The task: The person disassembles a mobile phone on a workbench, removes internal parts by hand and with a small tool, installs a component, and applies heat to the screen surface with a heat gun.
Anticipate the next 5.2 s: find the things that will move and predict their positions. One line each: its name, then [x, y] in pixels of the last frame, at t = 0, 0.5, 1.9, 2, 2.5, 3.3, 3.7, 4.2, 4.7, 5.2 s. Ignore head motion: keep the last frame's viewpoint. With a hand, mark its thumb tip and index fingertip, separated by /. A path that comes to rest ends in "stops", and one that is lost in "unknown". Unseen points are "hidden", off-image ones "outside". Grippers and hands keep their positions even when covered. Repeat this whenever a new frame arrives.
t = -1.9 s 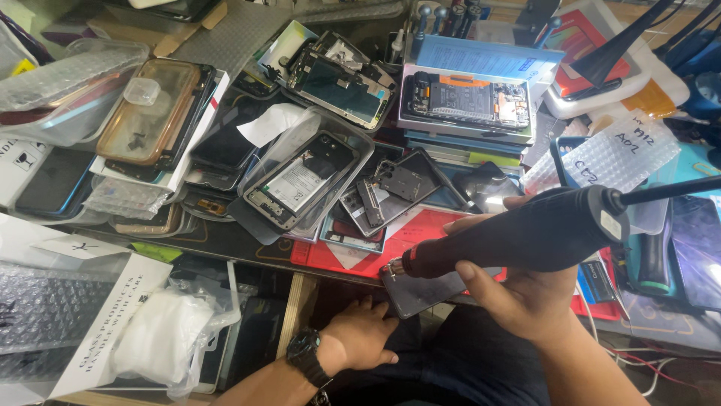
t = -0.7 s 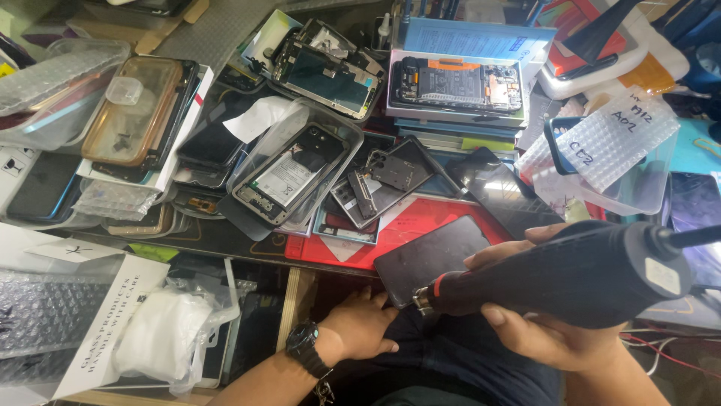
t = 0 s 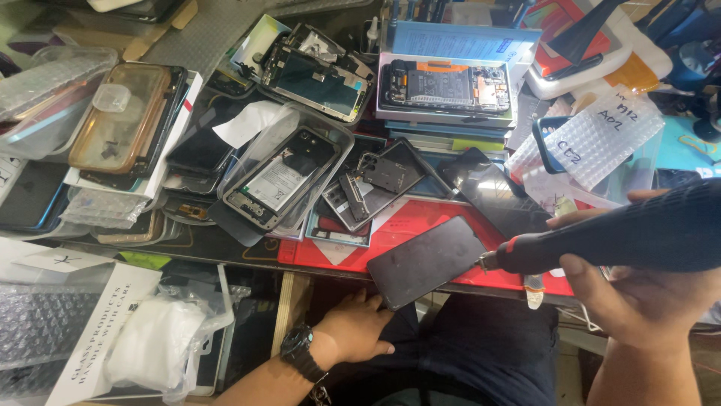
black heat gun with red ring: [625, 237] [630, 207] [499, 226] [497, 231] [539, 283] [643, 254] [655, 222] [613, 182] [535, 205] [507, 234]
right hand: [562, 251]/[637, 201] [564, 230]/[654, 180] [437, 261]/[445, 222] [436, 267]/[439, 232] [453, 313]/[452, 281] [555, 269]/[635, 208] [568, 240]/[650, 187] [542, 209]/[628, 152] [475, 236]/[527, 170] [440, 266]/[452, 228]

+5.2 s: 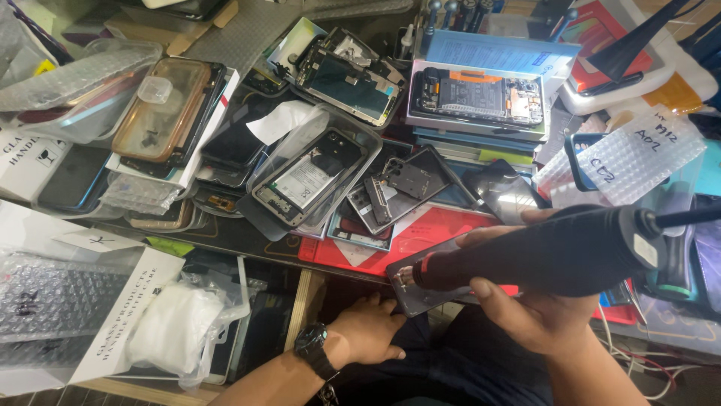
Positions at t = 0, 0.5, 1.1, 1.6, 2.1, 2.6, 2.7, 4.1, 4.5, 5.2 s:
black heat gun with red ring: [543, 253] [585, 310] [589, 313] [589, 315] [591, 315] [668, 281] [680, 270] [584, 233] [539, 245] [572, 295]
right hand: [470, 279]/[486, 243] [486, 329]/[495, 293] [491, 332]/[535, 270] [486, 333]/[516, 278] [494, 331]/[535, 269] [565, 294]/[617, 248] [572, 282]/[638, 234] [506, 254]/[565, 203] [470, 270]/[500, 224] [480, 315]/[520, 263]

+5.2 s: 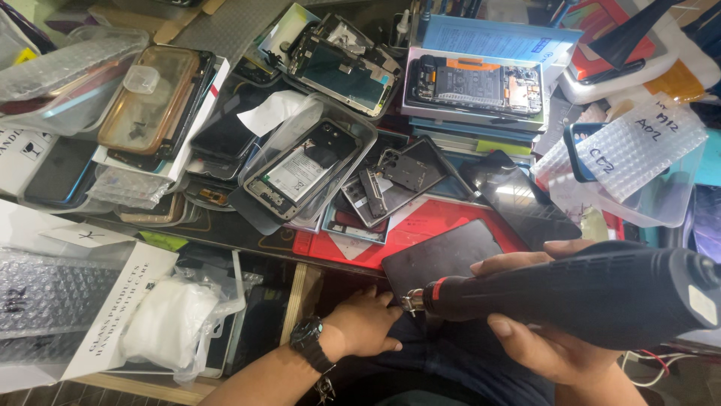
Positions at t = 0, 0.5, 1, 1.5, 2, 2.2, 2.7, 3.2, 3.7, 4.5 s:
black heat gun with red ring: [580, 293] [619, 302] [676, 257] [669, 217] [651, 198] [630, 200] [551, 226] [538, 301] [689, 342] [708, 277]
left hand: [397, 349]/[398, 309] [401, 347]/[405, 301] [401, 347]/[406, 302] [402, 345]/[407, 302] [401, 346]/[408, 302] [400, 346]/[408, 301] [398, 348]/[405, 303] [402, 345]/[411, 299] [403, 346]/[405, 309] [404, 344]/[404, 308]
right hand: [482, 313]/[526, 259] [520, 316]/[580, 247] [587, 271]/[688, 209] [582, 239]/[680, 192] [563, 223]/[658, 169] [543, 228]/[626, 169] [485, 253]/[522, 198] [474, 323]/[467, 281] [594, 329]/[639, 284] [594, 270]/[639, 248]

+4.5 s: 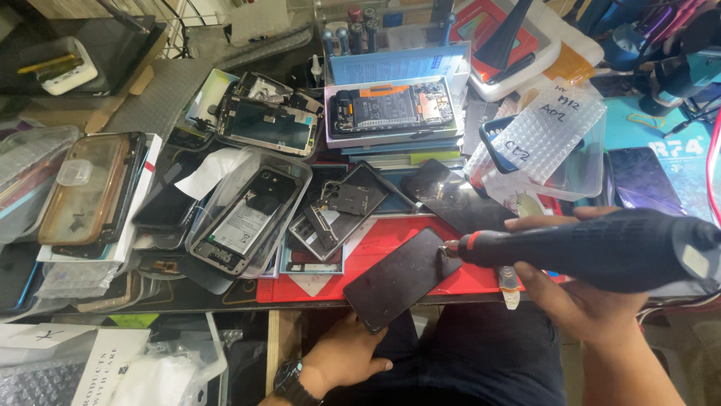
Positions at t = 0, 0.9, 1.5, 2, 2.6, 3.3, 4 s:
black heat gun with red ring: [597, 248] [480, 244] [462, 279] [518, 303] [570, 245] [543, 189] [447, 256]
right hand: [513, 261]/[539, 235] [425, 273]/[453, 218] [403, 316]/[414, 268] [446, 331]/[470, 261] [521, 255]/[581, 202] [484, 223]/[544, 167] [398, 291]/[407, 246]

